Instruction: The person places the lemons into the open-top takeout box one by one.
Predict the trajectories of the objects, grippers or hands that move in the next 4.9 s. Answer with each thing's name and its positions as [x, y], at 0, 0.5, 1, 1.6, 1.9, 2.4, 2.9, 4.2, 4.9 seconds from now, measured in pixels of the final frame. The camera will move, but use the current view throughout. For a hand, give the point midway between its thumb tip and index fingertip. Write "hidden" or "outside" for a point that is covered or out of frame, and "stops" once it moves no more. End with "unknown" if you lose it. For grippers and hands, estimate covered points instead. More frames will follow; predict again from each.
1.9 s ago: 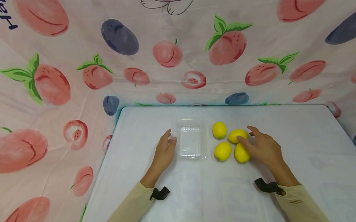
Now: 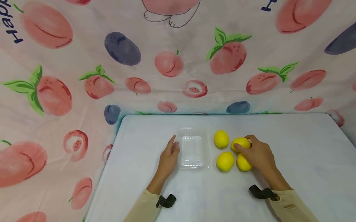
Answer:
yellow lemon: [241, 145] [240, 144] [237, 140] [227, 133] [215, 132] [202, 133] [193, 135] [189, 136] [188, 136]
right hand: [239, 141] [240, 140] [236, 137] [225, 130] [214, 129] [201, 131] [194, 133] [188, 134] [188, 135]

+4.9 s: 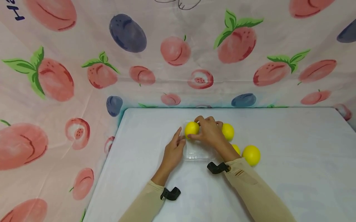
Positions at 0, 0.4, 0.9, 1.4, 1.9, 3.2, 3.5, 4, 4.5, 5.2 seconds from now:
right hand: [193, 129] [192, 130] [193, 129] [197, 125] [216, 120] [227, 130] [226, 130] [226, 128] [225, 128] [225, 131]

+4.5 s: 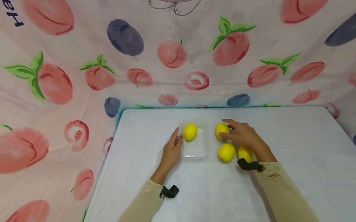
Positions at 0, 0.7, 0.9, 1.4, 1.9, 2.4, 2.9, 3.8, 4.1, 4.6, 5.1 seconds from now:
yellow lemon: [222, 131] [221, 132] [221, 131] [222, 131] [218, 128] [208, 132] [200, 139] [193, 143] [192, 144] [191, 145] [190, 146]
right hand: [221, 127] [220, 130] [220, 130] [221, 129] [218, 126] [207, 131] [198, 138] [192, 143] [191, 144] [191, 145] [189, 146]

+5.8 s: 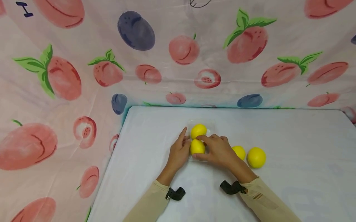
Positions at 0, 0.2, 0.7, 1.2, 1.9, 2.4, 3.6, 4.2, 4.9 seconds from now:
right hand: [196, 148] [195, 148] [195, 148] [199, 146] [232, 134] [253, 137] [256, 152] stops

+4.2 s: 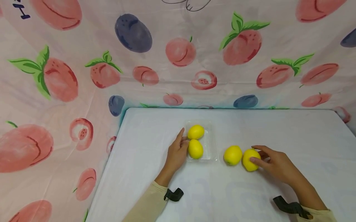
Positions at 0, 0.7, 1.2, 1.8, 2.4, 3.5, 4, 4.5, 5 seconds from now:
yellow lemon: [251, 160] [253, 157] [249, 149] [241, 143] [230, 136] [210, 127] [208, 127] stops
right hand: [251, 153] [252, 151] [248, 144] [240, 139] [230, 132] [209, 125] [207, 125] stops

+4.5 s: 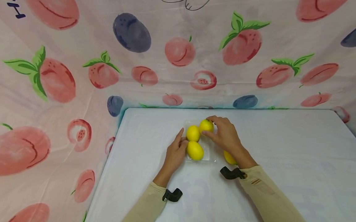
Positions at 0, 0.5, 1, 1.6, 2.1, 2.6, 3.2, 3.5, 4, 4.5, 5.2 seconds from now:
right hand: [205, 126] [205, 127] [204, 127] [204, 127] [205, 129] [204, 130] [206, 128] [211, 125] [221, 127] [228, 138] [234, 154]

